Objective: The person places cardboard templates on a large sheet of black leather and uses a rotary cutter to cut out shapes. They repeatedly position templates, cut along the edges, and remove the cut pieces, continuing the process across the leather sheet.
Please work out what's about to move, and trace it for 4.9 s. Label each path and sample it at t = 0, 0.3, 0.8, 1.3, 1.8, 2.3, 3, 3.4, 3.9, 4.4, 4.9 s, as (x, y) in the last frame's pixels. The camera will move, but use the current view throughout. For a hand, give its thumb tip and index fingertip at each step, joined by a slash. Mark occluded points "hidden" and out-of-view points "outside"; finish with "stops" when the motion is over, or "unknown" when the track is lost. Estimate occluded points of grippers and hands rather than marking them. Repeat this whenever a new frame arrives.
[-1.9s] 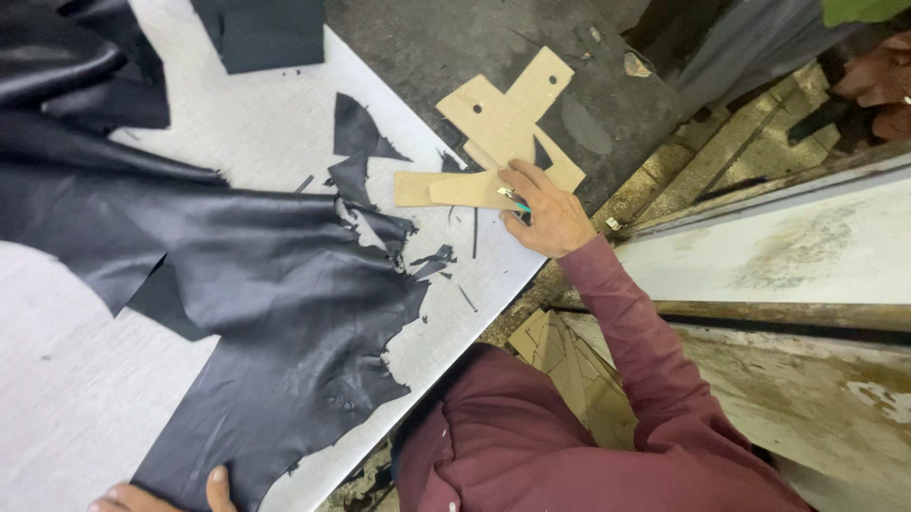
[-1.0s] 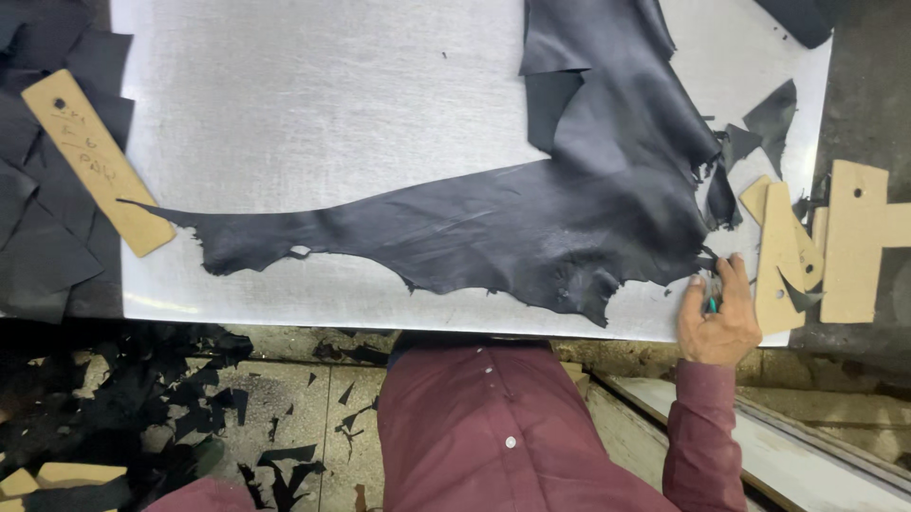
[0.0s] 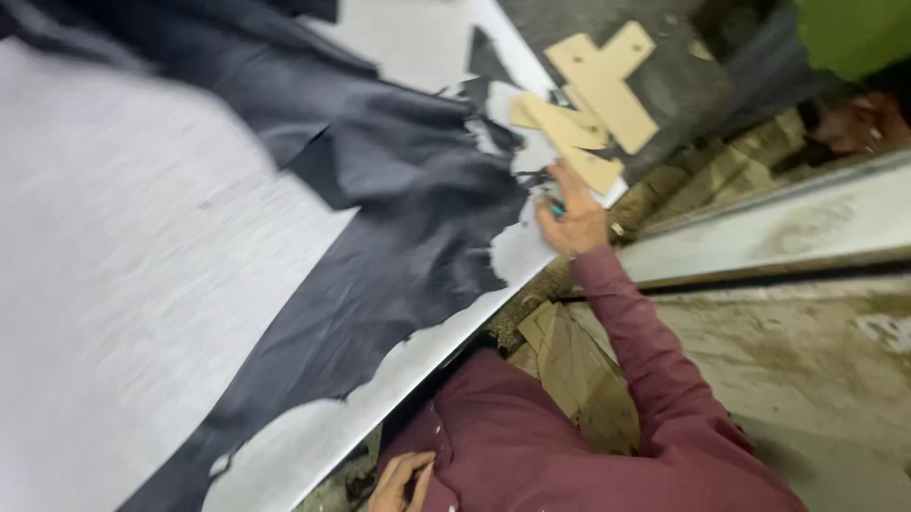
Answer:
teal-handled cutting knife: (557, 208) (650, 170) (654, 134) (527, 263) (465, 219) (435, 251) (428, 272) (506, 290) (511, 287) (496, 277) (533, 272)
wide cardboard template with a hole: (602, 92) (627, 90) (597, 110) (461, 204) (374, 272) (348, 298) (343, 301) (349, 290) stops
left hand: (434, 460)/(431, 448) (454, 444)/(430, 417) (459, 305)/(375, 268) (443, 329)/(407, 298) (290, 361)/(261, 340) (329, 378)/(297, 354) (329, 385)/(296, 358) (391, 416)/(368, 395) (350, 451)/(325, 431) (291, 502)/(252, 488) (393, 421)/(375, 401)
right hand: (545, 199)/(555, 166) (640, 157)/(659, 130) (623, 149)/(655, 144) (498, 270)/(497, 244) (425, 222)/(435, 209) (407, 256)/(409, 236) (417, 272)/(406, 239) (486, 278)/(487, 252) (487, 275)/(496, 257) (469, 274)/(479, 255) (517, 262)/(517, 242)

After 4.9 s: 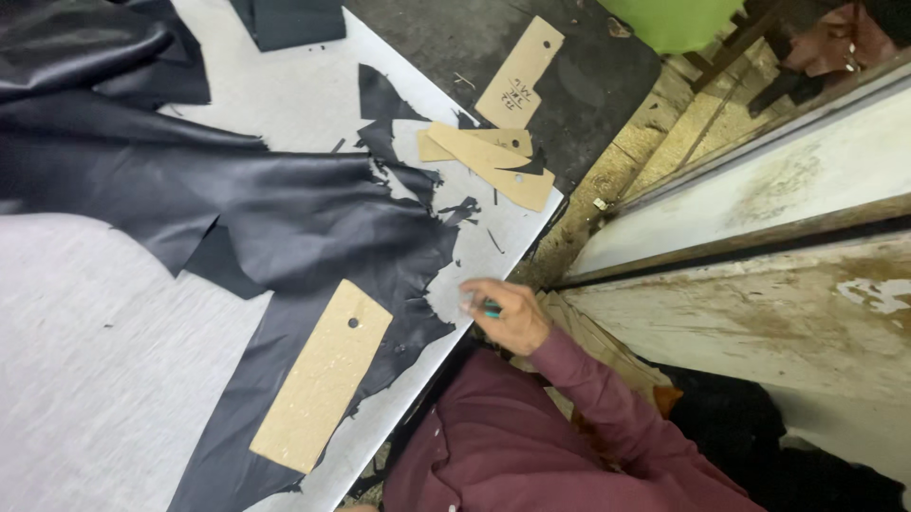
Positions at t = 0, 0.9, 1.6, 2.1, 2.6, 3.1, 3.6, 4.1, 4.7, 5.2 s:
teal-handled cutting knife: (487, 311) hidden (240, 382) (175, 486) (231, 511) outside (323, 489) outside outside outside
short narrow cardboard template: (484, 144) (484, 130) (218, 445) outside outside outside outside outside outside outside
left hand: (386, 483)/(364, 466) (405, 488)/(383, 478) outside outside outside outside outside outside outside outside
right hand: (468, 305)/(464, 284) (492, 142)/(497, 130) (222, 415)/(222, 400) outside/(165, 499) (232, 504)/(180, 506) (238, 507)/(179, 509) (322, 492)/(302, 476) outside outside outside

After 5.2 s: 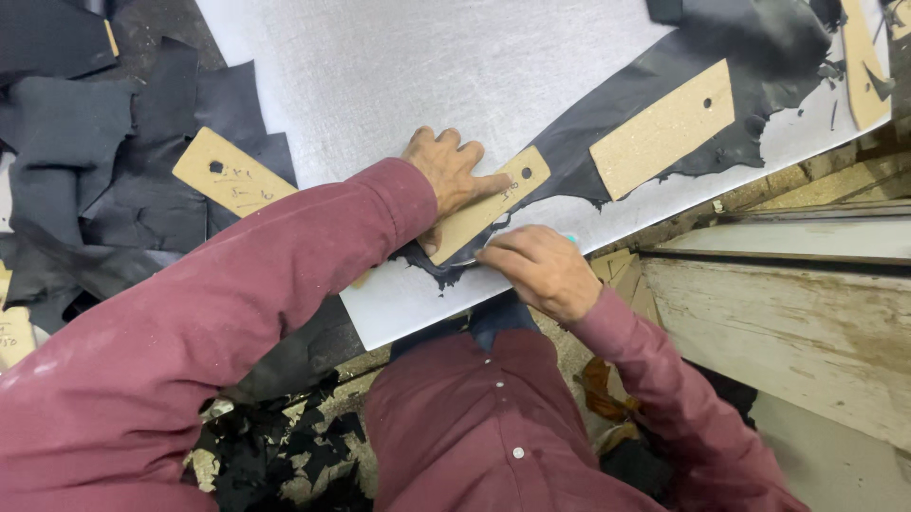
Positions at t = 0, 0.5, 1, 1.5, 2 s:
teal-handled cutting knife: (520, 250) (515, 217) (636, 135) (540, 159) (581, 176)
short narrow cardboard template: (485, 206) (484, 208) (483, 208) (478, 208) (464, 173)
left hand: (424, 253)/(510, 182) (424, 244)/(508, 182) (421, 237)/(503, 188) (430, 224)/(500, 186) (435, 211)/(463, 159)
right hand: (506, 271)/(483, 252) (480, 263)/(461, 250) (594, 173)/(573, 157) (545, 174)/(547, 152) (586, 195)/(586, 175)

